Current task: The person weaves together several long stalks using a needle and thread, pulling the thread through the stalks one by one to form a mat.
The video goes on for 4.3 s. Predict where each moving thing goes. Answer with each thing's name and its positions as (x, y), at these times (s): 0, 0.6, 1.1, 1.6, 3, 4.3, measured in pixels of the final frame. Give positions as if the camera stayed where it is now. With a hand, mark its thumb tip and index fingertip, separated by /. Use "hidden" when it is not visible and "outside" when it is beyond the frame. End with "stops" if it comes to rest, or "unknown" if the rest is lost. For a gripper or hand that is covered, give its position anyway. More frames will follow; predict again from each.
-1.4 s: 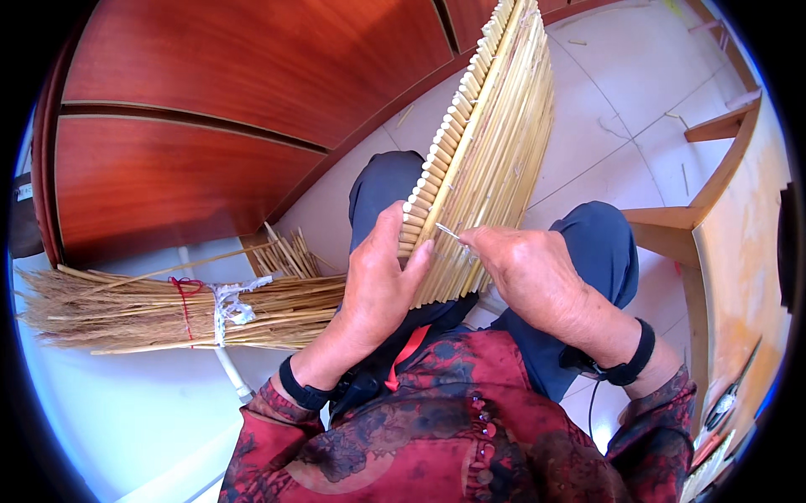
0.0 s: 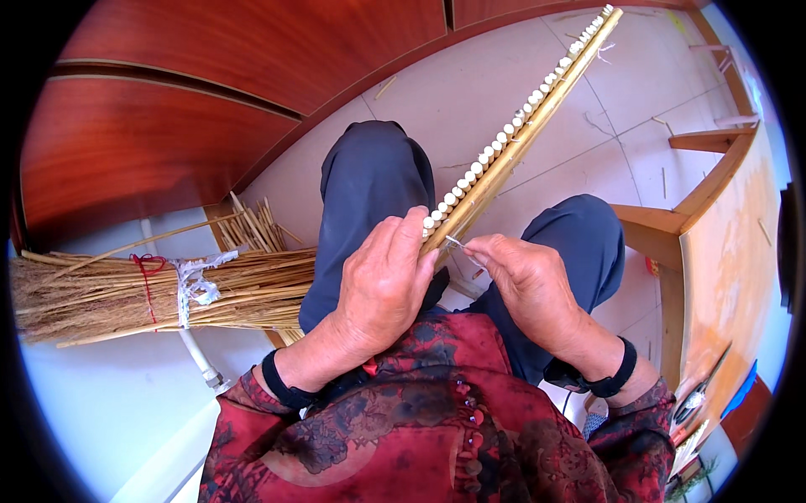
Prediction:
woven straw stalk mat: (514, 148) (506, 147) (511, 143) (507, 140) (514, 137) (557, 143)
left hand: (429, 255)/(425, 209) (426, 254)/(424, 212) (429, 257)/(426, 214) (428, 256)/(417, 221) (428, 257)/(422, 226) (432, 246)/(443, 218)
right hand: (482, 260)/(472, 248) (468, 256)/(463, 246) (469, 252)/(466, 244) (475, 253)/(472, 243) (464, 246)/(457, 238) (475, 226)/(462, 230)

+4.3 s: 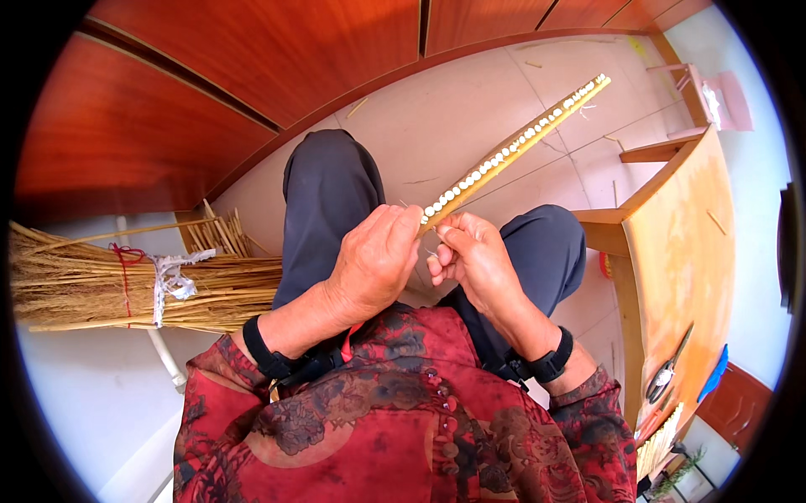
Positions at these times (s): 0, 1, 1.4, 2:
woven straw stalk mat: (514, 151) (524, 217) (329, 255) (324, 253)
left hand: (406, 240)/(419, 212) (403, 247)/(445, 222) (298, 335)/(311, 332) (293, 341)/(299, 343)
right hand: (443, 223)/(431, 228) (563, 216)/(574, 190) (444, 329)/(435, 317) (353, 328)/(354, 323)

